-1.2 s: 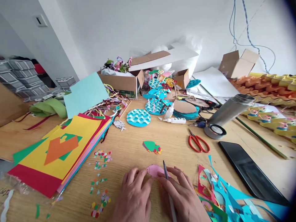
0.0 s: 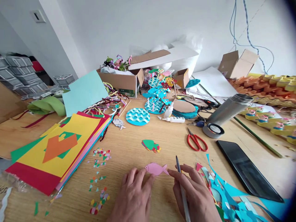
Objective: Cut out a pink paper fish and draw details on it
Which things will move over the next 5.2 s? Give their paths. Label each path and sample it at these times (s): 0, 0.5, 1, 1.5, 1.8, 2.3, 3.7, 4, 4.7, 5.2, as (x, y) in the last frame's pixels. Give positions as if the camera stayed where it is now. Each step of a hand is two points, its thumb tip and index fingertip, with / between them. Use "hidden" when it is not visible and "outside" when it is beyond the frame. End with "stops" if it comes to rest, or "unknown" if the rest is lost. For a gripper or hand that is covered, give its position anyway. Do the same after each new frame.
gray pen with black tip: (183, 189) (195, 187) (192, 189) (172, 193) (173, 193) (181, 189) (175, 182) (175, 184) (174, 189) (175, 189)
left hand: (146, 191)/(155, 175) (148, 191)/(155, 176) (147, 190)/(155, 175) (149, 191)/(155, 176) (150, 191)/(156, 176) (150, 191)/(156, 176) (150, 190)/(156, 176) (150, 191)/(155, 178) stops
right hand: (176, 182)/(167, 171) (191, 176)/(182, 172) (192, 180)/(180, 179) (173, 188)/(157, 173) (173, 187)/(157, 173) (179, 181)/(167, 168) (179, 178)/(164, 166) unknown

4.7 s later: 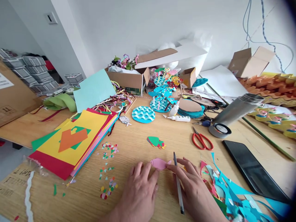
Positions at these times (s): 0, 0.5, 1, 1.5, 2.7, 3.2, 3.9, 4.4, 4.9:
pink paper fish: (160, 164) (159, 163) (159, 163) (161, 164) (159, 163) (160, 164) (161, 164) (151, 162) (137, 139)
gray pen with black tip: (178, 183) (179, 182) (179, 182) (186, 183) (175, 181) (181, 183) (194, 187) (200, 189) (201, 189)
left hand: (155, 184)/(161, 169) (157, 184)/(161, 170) (158, 186)/(162, 168) (158, 186)/(161, 169) (158, 184)/(161, 169) (158, 185)/(161, 170) (157, 185)/(161, 170) (150, 180)/(151, 170) (135, 151)/(135, 145)
right hand: (178, 177)/(164, 165) (177, 176)/(164, 163) (179, 178)/(165, 166) (181, 175)/(172, 165) (176, 177)/(163, 163) (177, 175)/(168, 164) (184, 176)/(177, 167) (191, 177)/(184, 169) (191, 176)/(186, 167)

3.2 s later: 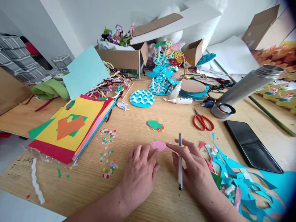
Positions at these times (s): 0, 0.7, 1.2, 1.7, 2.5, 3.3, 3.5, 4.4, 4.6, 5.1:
pink paper fish: (159, 146) (160, 146) (150, 144) (135, 123) hidden hidden hidden (140, 116) stops
gray pen with black tip: (180, 162) (193, 165) (199, 167) (200, 167) (198, 163) (197, 164) (199, 165) (179, 167) stops
green paper fish: (154, 125) (154, 125) (154, 125) (154, 125) (154, 125) (154, 126) (154, 123) (163, 150) (162, 148) (160, 148)
left hand: (157, 164)/(160, 151) (156, 164)/(160, 151) (150, 160)/(150, 152) (134, 135)/(134, 130) (154, 129)/(156, 122) (151, 123)/(155, 124) (152, 122)/(155, 120) (159, 162)/(161, 156) (168, 175)/(165, 157) (165, 172)/(162, 155)
right hand: (176, 155)/(167, 145) (184, 156)/(176, 147) (190, 156)/(184, 149) (191, 155)/(186, 147) (190, 153)/(184, 146) (190, 154)/(183, 148) (190, 154)/(185, 148) (178, 161)/(163, 152) (175, 161)/(162, 153) (174, 162)/(162, 152)

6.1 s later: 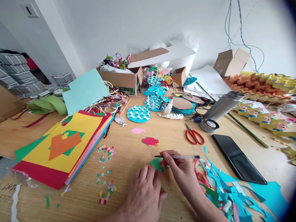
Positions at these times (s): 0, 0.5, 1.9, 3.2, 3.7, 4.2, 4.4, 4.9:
right hand: (163, 153)/(160, 157) (163, 155)/(165, 161) stops

